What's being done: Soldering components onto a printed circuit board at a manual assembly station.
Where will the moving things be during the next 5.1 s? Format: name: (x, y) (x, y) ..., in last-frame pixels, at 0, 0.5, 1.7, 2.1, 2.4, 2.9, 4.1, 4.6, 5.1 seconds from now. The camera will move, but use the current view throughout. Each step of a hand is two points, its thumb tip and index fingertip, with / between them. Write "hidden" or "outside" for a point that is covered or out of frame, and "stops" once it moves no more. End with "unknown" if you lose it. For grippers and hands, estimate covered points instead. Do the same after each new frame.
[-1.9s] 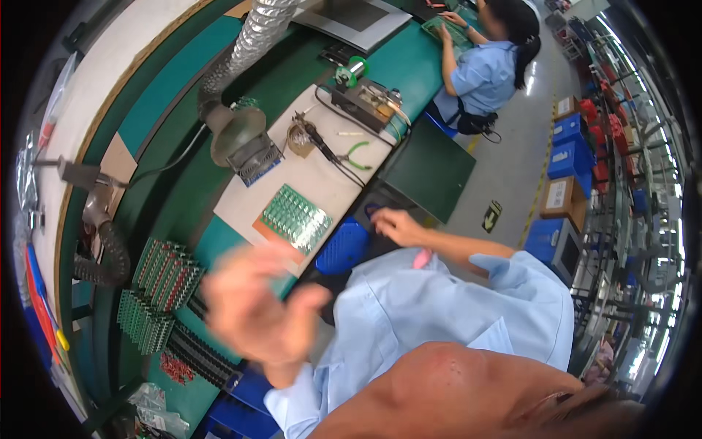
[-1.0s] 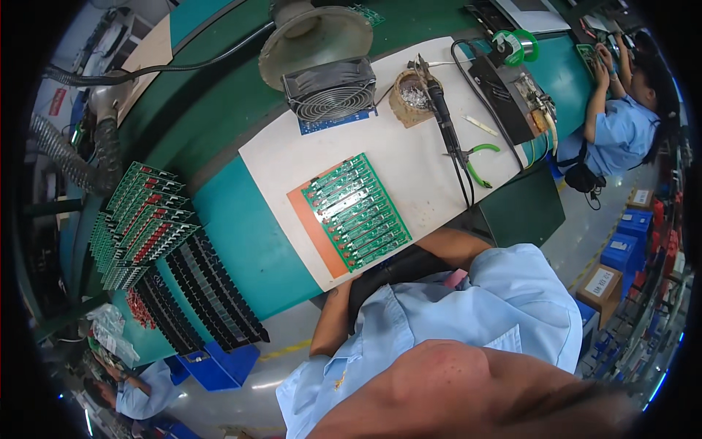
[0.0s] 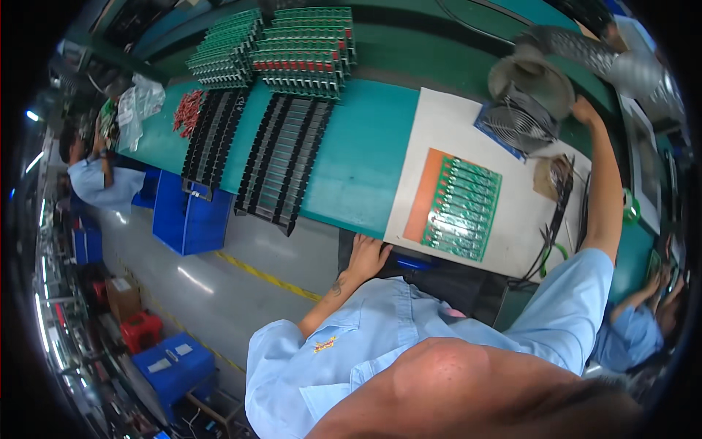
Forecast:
green circuit board panel: (585, 99) (592, 87) (218, 49) (227, 53) (229, 53) (223, 54) hidden hidden hidden
left hand: (388, 248)/(388, 232) (388, 256)/(392, 243) (174, 68)/(176, 46) (200, 60)/(201, 52) (203, 59)/(204, 51) (194, 63)/(198, 54) unknown
right hand: (563, 102)/(572, 101) (586, 100)/(597, 102) (468, 223)/(493, 201) (501, 222)/(518, 212) (503, 223)/(518, 217) (499, 225)/(515, 221) unknown

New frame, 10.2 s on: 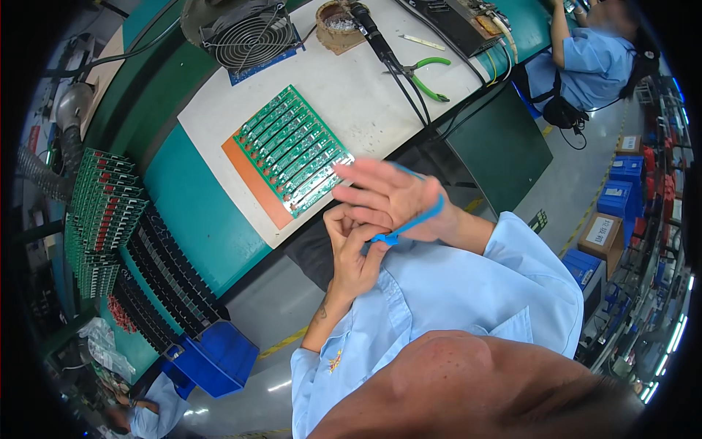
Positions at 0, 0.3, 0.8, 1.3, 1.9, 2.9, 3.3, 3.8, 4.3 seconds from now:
left hand: (393, 240)/(391, 228) (423, 246)/(415, 222) (424, 232)/(406, 208) (418, 217)/(409, 202) (427, 215)/(425, 202) (320, 203)/(310, 191) (317, 202)/(306, 193) (304, 209)/(296, 207) (304, 196)/(298, 193)
right hand: (412, 168)/(359, 151) (406, 173)/(419, 101) (347, 126)/(375, 94) (341, 92)/(364, 59) (428, 79)/(396, 54) (507, 75)/(505, 68) (614, 58)/(613, 53) (502, 54)/(500, 50) (491, 54)/(489, 49)

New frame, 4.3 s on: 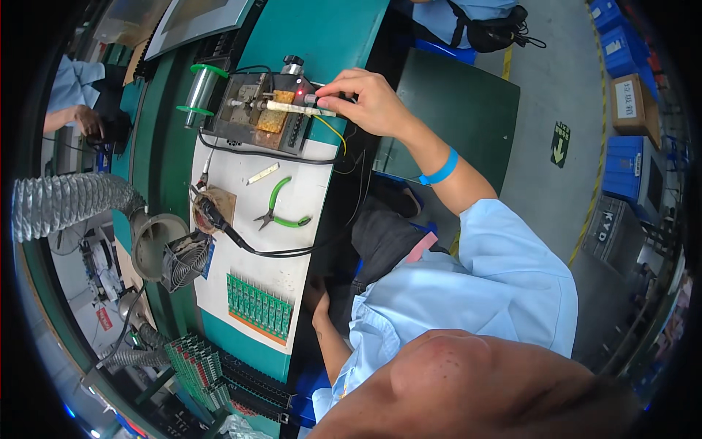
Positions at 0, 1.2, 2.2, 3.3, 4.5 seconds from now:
small metal soldering tip: hidden (298, 62) hidden (261, 86) (256, 164)
left hand: (318, 277)/(313, 275) (272, 309)/(265, 282) (288, 284)/(276, 280) (279, 297)/(272, 276) (285, 309)/(279, 290)
right hand: (326, 104)/(322, 96) (276, 99)/(277, 93) (271, 95)/(278, 91) (253, 118)/(260, 118) (240, 196)/(233, 191)

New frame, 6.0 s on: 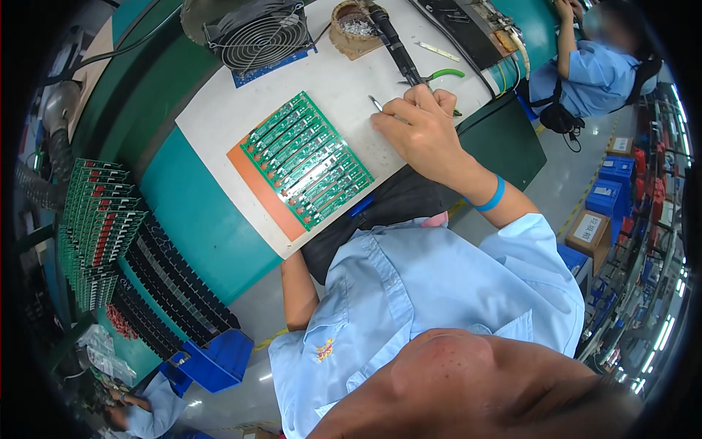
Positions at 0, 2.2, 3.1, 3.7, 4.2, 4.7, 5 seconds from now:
black soldering iron: (393, 44) (393, 44) (388, 39) (397, 88) (393, 127) (407, 131) (414, 134)
green-handled pliers: (432, 80) (432, 80) (447, 78) (460, 83) (456, 106) stops
left hand: (250, 212)/(257, 187) (304, 228)/(294, 221) (390, 58)/(380, 58) (408, 127)/(399, 108) (387, 137)/(392, 122) (405, 145)/(406, 137) (414, 149)/(410, 140)
right hand: (386, 123)/(381, 120) (539, 55)/(539, 48) (447, 97)/(446, 68) (458, 88)/(445, 75) (448, 108)/(439, 103) (440, 109)/(428, 102) (443, 111)/(430, 105)

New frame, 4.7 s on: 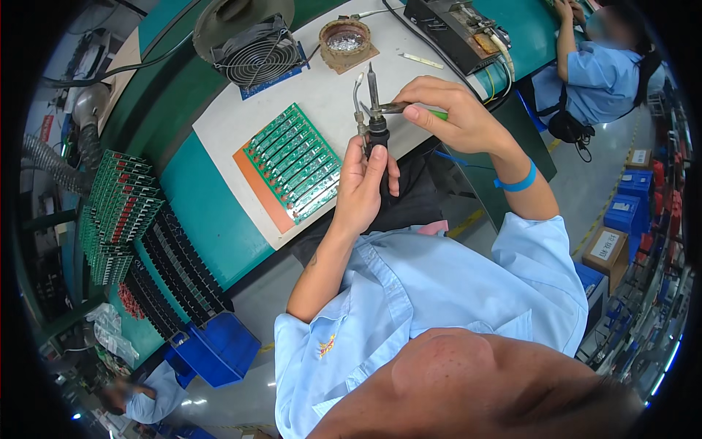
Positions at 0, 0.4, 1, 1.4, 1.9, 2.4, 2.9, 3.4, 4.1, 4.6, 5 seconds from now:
left hand: (379, 147)/(383, 141) (388, 150)/(388, 144) (394, 156)/(390, 147) (392, 155)/(391, 150) (384, 148)/(386, 148) (385, 143)/(390, 145) (384, 140)/(387, 135) (388, 137)/(392, 135) (385, 133)/(398, 131) (383, 137)/(404, 136) (385, 132)/(387, 134)
right hand: (409, 112)/(401, 107) (414, 115)/(404, 110) (415, 117)/(406, 112) (415, 119)/(408, 114) (414, 114)/(407, 112) (413, 121)/(407, 116) (416, 121)/(411, 115) (414, 121)/(408, 118) (412, 122)/(407, 120) (412, 125)/(407, 126) (420, 113)/(414, 106)

